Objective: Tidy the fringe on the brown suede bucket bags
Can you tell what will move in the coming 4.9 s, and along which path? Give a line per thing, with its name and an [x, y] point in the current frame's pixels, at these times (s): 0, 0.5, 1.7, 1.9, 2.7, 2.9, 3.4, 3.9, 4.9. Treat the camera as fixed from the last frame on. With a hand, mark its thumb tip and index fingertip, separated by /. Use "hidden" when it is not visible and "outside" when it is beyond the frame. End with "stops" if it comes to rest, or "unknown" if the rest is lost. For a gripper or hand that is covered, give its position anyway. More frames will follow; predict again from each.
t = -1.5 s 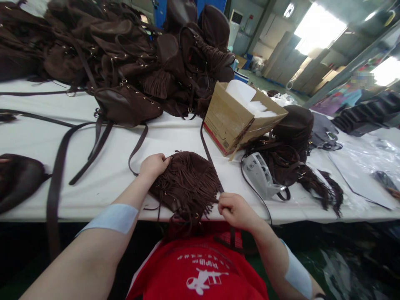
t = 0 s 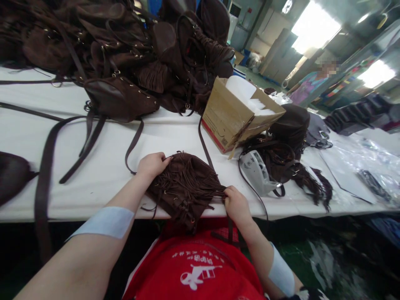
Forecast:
right hand: [229, 197]/[223, 198] [233, 207]/[228, 208] [220, 213]/[216, 195] [199, 198]/[197, 187] [192, 214]/[182, 206] [180, 210]/[173, 207] [181, 219]/[184, 216] [207, 215]/[206, 204] [232, 202]/[226, 199]

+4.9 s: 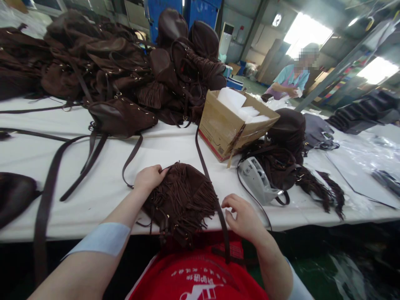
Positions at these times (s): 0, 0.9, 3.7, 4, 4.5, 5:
brown fringed suede bucket bag: [180, 198] [180, 199] [178, 207] [178, 207] [179, 206] [183, 203]
right hand: [228, 213]/[222, 210] [215, 218]/[211, 220] [215, 266]/[216, 233] [205, 224]/[205, 203] [226, 230]/[220, 231] [161, 205]/[158, 200]

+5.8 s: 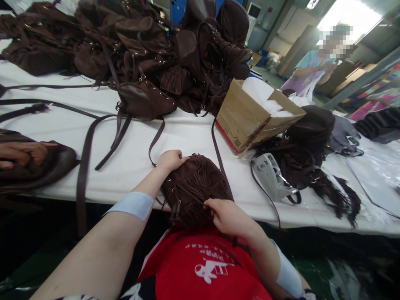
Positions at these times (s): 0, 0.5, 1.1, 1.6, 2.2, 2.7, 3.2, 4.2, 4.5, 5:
right hand: [216, 214]/[204, 210] [203, 225]/[198, 213] [199, 211]/[193, 203] [178, 188]/[175, 186] [200, 206]/[194, 206] [200, 220]/[191, 208] [170, 187]/[168, 185] [208, 232]/[218, 235] [203, 207]/[201, 198] [192, 203]/[193, 203]

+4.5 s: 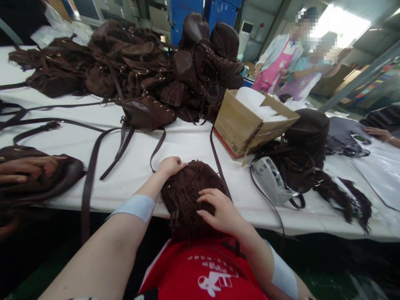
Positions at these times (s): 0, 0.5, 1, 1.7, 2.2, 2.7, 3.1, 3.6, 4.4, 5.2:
right hand: [201, 212]/[199, 203] [191, 209]/[192, 209] [204, 205]/[204, 201] [189, 240]/[196, 237] [189, 216]/[191, 214] [197, 207]/[194, 204] [199, 207]/[193, 205] [202, 203]/[196, 199] [203, 209]/[200, 210] [190, 199]/[190, 198]

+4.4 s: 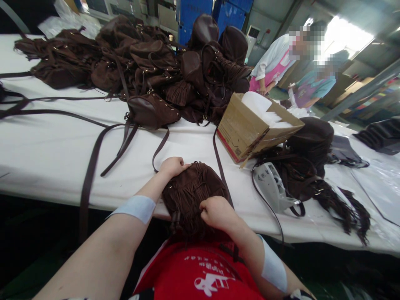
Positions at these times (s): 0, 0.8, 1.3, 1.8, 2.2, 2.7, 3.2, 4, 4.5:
brown fringed suede bucket bag: [194, 197] [194, 197] [193, 197] [188, 205] [195, 208] [204, 202] [206, 203] [196, 197] [195, 186]
left hand: [190, 165]/[182, 167] [190, 165]/[181, 168] [190, 165]/[181, 168] [194, 167]/[189, 176] [202, 163]/[198, 171] [206, 183]/[208, 180] [217, 190]/[218, 184] [210, 188]/[215, 182] unknown
right hand: [204, 212]/[201, 213] [192, 201]/[191, 200] [215, 203]/[215, 192] [211, 200]/[209, 194] [218, 194]/[212, 193] [219, 183]/[216, 182] stops

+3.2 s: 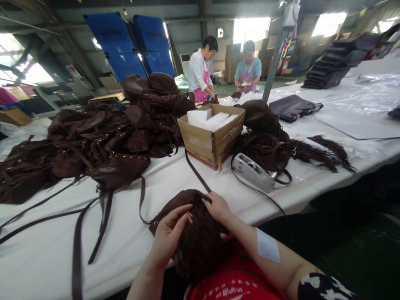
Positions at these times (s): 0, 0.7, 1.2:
brown fringed suede bucket bag: [194, 227] [189, 226] [184, 216]
left hand: [187, 214]/[191, 206] [195, 209]/[198, 201] unknown

